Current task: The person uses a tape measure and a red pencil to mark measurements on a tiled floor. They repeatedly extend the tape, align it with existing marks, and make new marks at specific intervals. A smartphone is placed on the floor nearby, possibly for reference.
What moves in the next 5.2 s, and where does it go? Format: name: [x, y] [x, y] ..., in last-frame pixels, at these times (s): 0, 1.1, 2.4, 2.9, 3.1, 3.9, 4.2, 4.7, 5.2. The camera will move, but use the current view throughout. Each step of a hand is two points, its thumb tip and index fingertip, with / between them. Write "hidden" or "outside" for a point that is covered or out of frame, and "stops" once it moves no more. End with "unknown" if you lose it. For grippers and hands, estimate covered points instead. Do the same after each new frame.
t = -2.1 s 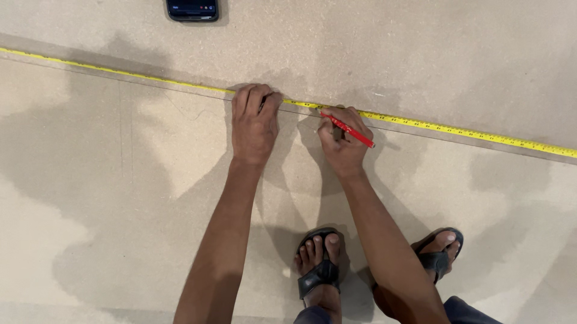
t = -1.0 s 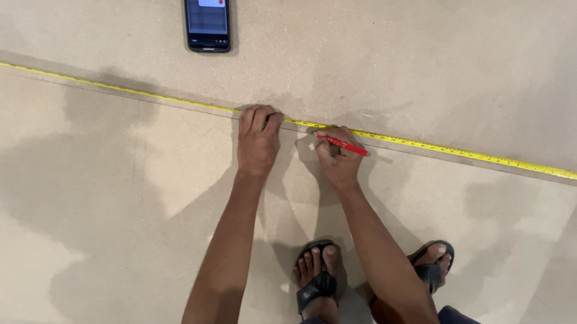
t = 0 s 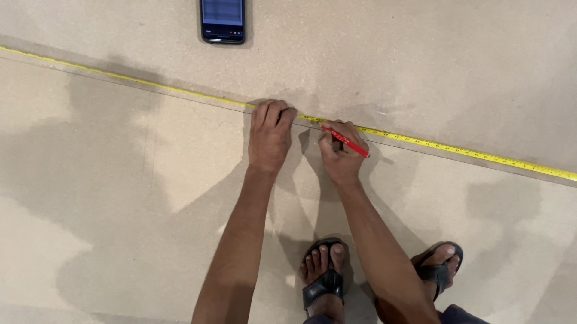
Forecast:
yellow tape measure: [302, 117] [302, 118] [306, 121] [307, 118] [308, 119] [309, 122] [309, 121] [304, 124] [292, 146]
red pencil: [346, 141] [346, 142] [366, 140] [365, 140] [364, 139] [364, 144] [364, 142] [362, 147] [380, 177]
left hand: [289, 121]/[293, 111] [288, 121]/[292, 111] [285, 120]/[290, 112] [288, 115]/[290, 109] [289, 116]/[290, 110] [286, 120]/[289, 112] [287, 118]/[290, 111] [267, 127]/[263, 105] [201, 188]/[182, 171]
right hand: [326, 132]/[325, 123] [327, 135]/[325, 127] [358, 132]/[354, 126] [357, 133]/[354, 126] [356, 133]/[355, 125] [356, 135]/[356, 129] [355, 134]/[355, 129] [353, 138]/[354, 132] [370, 168]/[373, 164]

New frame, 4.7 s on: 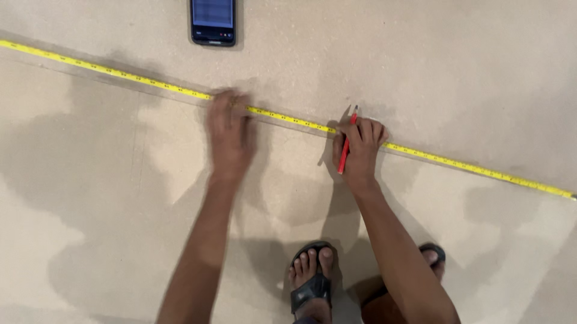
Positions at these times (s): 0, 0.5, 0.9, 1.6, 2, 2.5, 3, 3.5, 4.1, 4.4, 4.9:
yellow tape measure: [288, 119] [277, 142] [272, 133] [273, 100] [278, 101] [297, 103] [362, 119] [386, 122] [388, 124] [386, 122] [344, 119]
red pencil: [347, 141] [367, 172] [432, 176] [459, 135] [458, 139] [456, 144] [436, 139] [437, 135] [437, 136] [439, 134] [437, 142]
left hand: [250, 122]/[245, 99] [184, 186]/[164, 168] [242, 201]/[226, 184] [233, 95]/[231, 89] [232, 94]/[231, 89] [234, 92]/[232, 86] [217, 102]/[221, 100] [201, 117]/[211, 112] [199, 121]/[211, 116] [203, 119]/[213, 116] [213, 111]/[216, 105]
right hand: [339, 132]/[338, 126] [357, 163]/[359, 159] [422, 165]/[422, 159] [451, 131]/[447, 128] [452, 135]/[448, 131] [450, 138]/[447, 134] [430, 133]/[432, 126] [430, 129]/[434, 122] [430, 130]/[433, 123] [433, 127]/[436, 121] [430, 134]/[433, 126]

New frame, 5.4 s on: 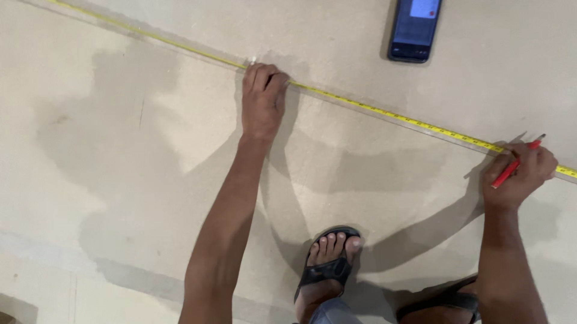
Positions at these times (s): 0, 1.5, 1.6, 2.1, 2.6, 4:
yellow tape measure: [311, 89] [323, 92] [324, 92] [333, 97] [333, 96] [386, 114]
red pencil: [517, 163] [517, 163] [517, 162] [510, 165] [512, 167] [480, 153]
right hand: [510, 165]/[507, 156] [512, 167]/[506, 161] [511, 167]/[505, 161] [505, 169]/[499, 163] [508, 166]/[503, 159] [470, 144]/[475, 139]

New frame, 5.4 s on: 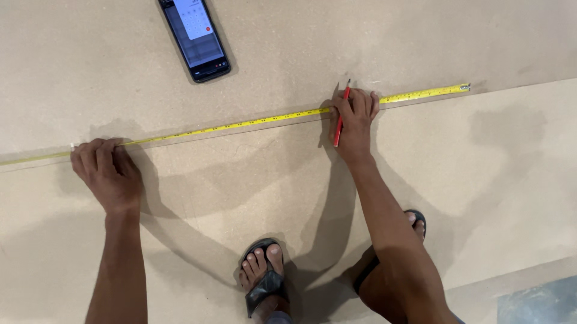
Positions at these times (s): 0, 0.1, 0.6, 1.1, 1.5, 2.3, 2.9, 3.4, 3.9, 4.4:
yellow tape measure: [242, 124] [241, 125] [247, 125] [248, 126] [249, 126] [209, 133] [175, 133] [180, 139] [165, 149] [166, 148]
red pencil: [342, 115] [340, 115] [340, 117] [340, 118] [339, 119] [335, 119] [313, 127] [223, 147] [207, 148] [206, 146]
left hand: [114, 153]/[120, 147] [114, 153]/[120, 149] [109, 156]/[118, 153] [108, 155]/[118, 154] [106, 157]/[115, 155] [111, 152]/[109, 147] [112, 147]/[110, 139] [129, 149]/[127, 143] [140, 158]/[136, 149] [139, 157]/[134, 150]
right hand: [333, 109]/[333, 101] [332, 110]/[332, 103] [329, 113]/[331, 107] [330, 113]/[331, 106] [329, 113]/[331, 107] [324, 113]/[326, 106] [301, 122]/[300, 111] [217, 146]/[206, 131] [196, 145]/[188, 139] [195, 145]/[189, 139]

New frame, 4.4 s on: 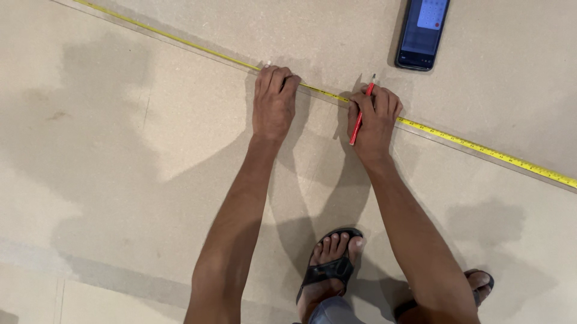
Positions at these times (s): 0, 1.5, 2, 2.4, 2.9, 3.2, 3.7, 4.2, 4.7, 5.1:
yellow tape measure: [325, 93] [328, 98] [242, 95] [201, 74] [92, 6] [135, 16] [178, 21] [358, 187] [304, 237] [312, 244]
red pencil: [362, 112] [377, 127] [481, 175] [348, 145] [240, 84] [214, 65] [200, 34] [391, 206] [342, 234] [363, 253]
left hand: [294, 86]/[297, 78] [286, 88]/[291, 73] [209, 142]/[181, 127] [196, 143]/[169, 136] [257, 187]/[232, 175] [255, 201]/[235, 188] [256, 208]/[238, 190] [141, 151]/[118, 132] [304, 254]/[314, 210] [309, 264]/[323, 231]
right hand: [351, 105]/[353, 97] [376, 119]/[377, 110] [454, 187]/[452, 176] [344, 142]/[335, 128] [246, 91]/[228, 66] [216, 68]/[213, 58] [185, 46]/[185, 3] [349, 206]/[375, 174] [311, 241]/[313, 217] [343, 251]/[343, 242]

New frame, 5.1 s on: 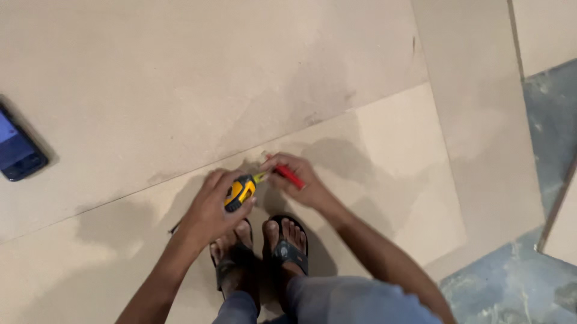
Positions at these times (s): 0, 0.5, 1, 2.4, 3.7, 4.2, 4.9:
yellow tape measure: [240, 193] [196, 176] [193, 166] [237, 156] [216, 134] [192, 110] [154, 109]
red pencil: [286, 173] [414, 133] [410, 109] [412, 104] [445, 66] [410, 62] [410, 70]
left hand: [248, 210]/[241, 177] [207, 178]/[200, 159] [200, 171]/[200, 153] [242, 166]/[242, 153] [224, 135]/[224, 121] [199, 112]/[193, 90] [160, 119]/[161, 105]
right hand: [270, 182]/[265, 175] [397, 134]/[392, 130] [395, 104]/[392, 99] [404, 95]/[405, 85] [429, 64]/[428, 65] [411, 44]/[409, 42] [404, 61]/[403, 56]

